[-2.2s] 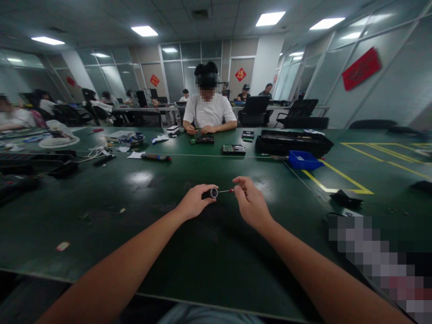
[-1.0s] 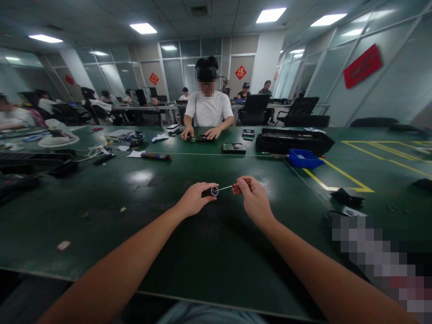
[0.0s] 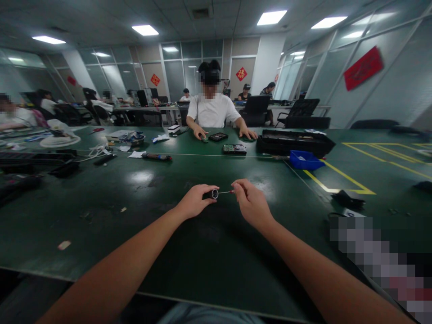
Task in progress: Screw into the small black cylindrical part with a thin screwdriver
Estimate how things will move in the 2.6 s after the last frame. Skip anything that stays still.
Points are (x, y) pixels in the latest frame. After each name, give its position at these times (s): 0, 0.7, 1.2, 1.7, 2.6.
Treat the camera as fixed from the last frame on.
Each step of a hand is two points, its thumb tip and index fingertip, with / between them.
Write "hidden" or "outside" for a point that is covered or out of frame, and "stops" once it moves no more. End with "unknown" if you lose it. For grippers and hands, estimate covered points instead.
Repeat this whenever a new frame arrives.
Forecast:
black cylindrical part with silver rim: (211, 194) (213, 193) (214, 197) (204, 180) (215, 195)
left hand: (216, 200)/(221, 189) (217, 199)/(222, 189) (217, 204)/(224, 192) (210, 180)/(211, 173) (223, 200)/(220, 198)
right hand: (236, 185)/(232, 187) (247, 178)/(243, 182) (238, 182)/(236, 185) (242, 181)/(240, 184) (244, 180)/(241, 183)

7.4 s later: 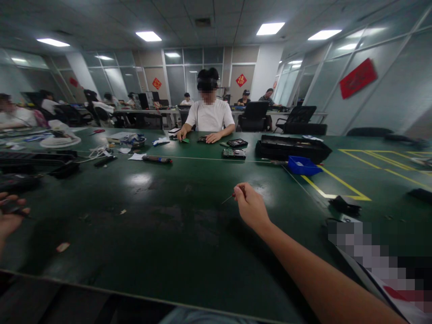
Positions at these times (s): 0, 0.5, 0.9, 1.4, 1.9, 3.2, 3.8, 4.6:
black cylindrical part with silver rim: hidden hidden hidden (146, 176) (218, 200) (210, 198) (210, 197) (213, 200)
right hand: (237, 188)/(234, 191) (237, 188)/(234, 191) (236, 188)/(233, 192) (234, 188)/(233, 192) (231, 190)/(234, 198) (231, 190)/(237, 200) (238, 187)/(234, 187) (240, 185)/(237, 189)

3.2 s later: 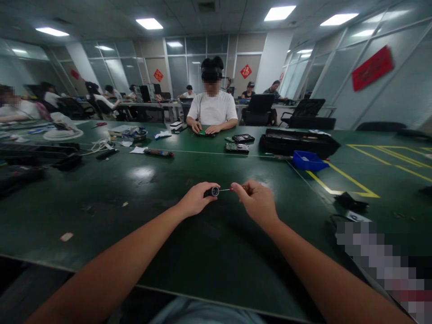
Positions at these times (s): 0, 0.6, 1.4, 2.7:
black cylindrical part with silver rim: (212, 192) (212, 191) (215, 194) (219, 200)
left hand: (216, 197)/(221, 187) (217, 197)/(221, 185) (219, 202)/(225, 190) (227, 201)/(229, 204)
right hand: (234, 184)/(240, 194) (241, 180)/(237, 181) (244, 179)/(240, 183) (242, 181)/(241, 184)

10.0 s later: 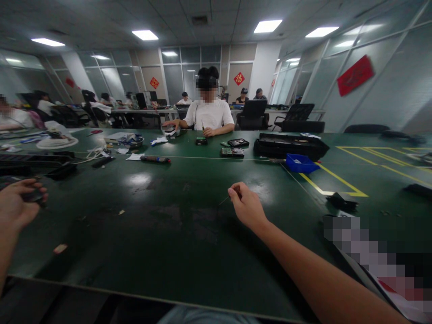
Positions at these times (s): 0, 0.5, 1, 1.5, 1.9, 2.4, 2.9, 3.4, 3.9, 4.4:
black cylindrical part with silver rim: (32, 195) (104, 181) (154, 189) (213, 201) (216, 203) (211, 199) stops
left hand: (46, 190)/(41, 182) (110, 175)/(111, 168) (159, 187)/(163, 178) (213, 204)/(224, 197) (215, 211)/(224, 199) (215, 204)/(220, 194) stops
right hand: (231, 189)/(230, 192) (232, 188)/(231, 192) (233, 187)/(232, 191) (236, 185)/(235, 188) (235, 187)/(234, 188) (239, 184)/(237, 185) (236, 186)/(234, 186) (228, 191)/(238, 199) (227, 198)/(223, 195) (233, 190)/(228, 189)

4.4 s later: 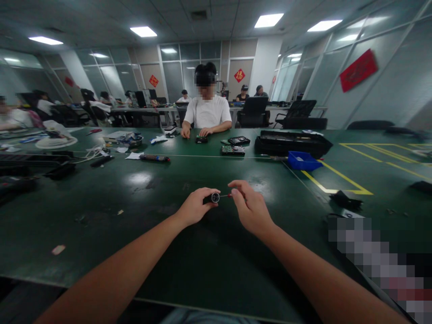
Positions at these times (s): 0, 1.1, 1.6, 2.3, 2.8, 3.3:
thin red-handled screwdriver: (229, 195) (232, 189) (231, 192) (237, 189) (235, 190) (238, 192)
black cylindrical part with silver rim: (212, 198) (212, 197) (211, 197) (214, 199) (214, 199) (208, 188)
left hand: (217, 203)/(221, 192) (217, 204)/(221, 191) (216, 203)/(220, 192) (218, 205)/(223, 193) (218, 206)/(223, 194) (214, 192)/(214, 181)
right hand: (234, 189)/(229, 188) (240, 181)/(236, 184) (237, 186)/(233, 188) (247, 178)/(243, 183) (243, 179)/(239, 185) (244, 179)/(241, 186)

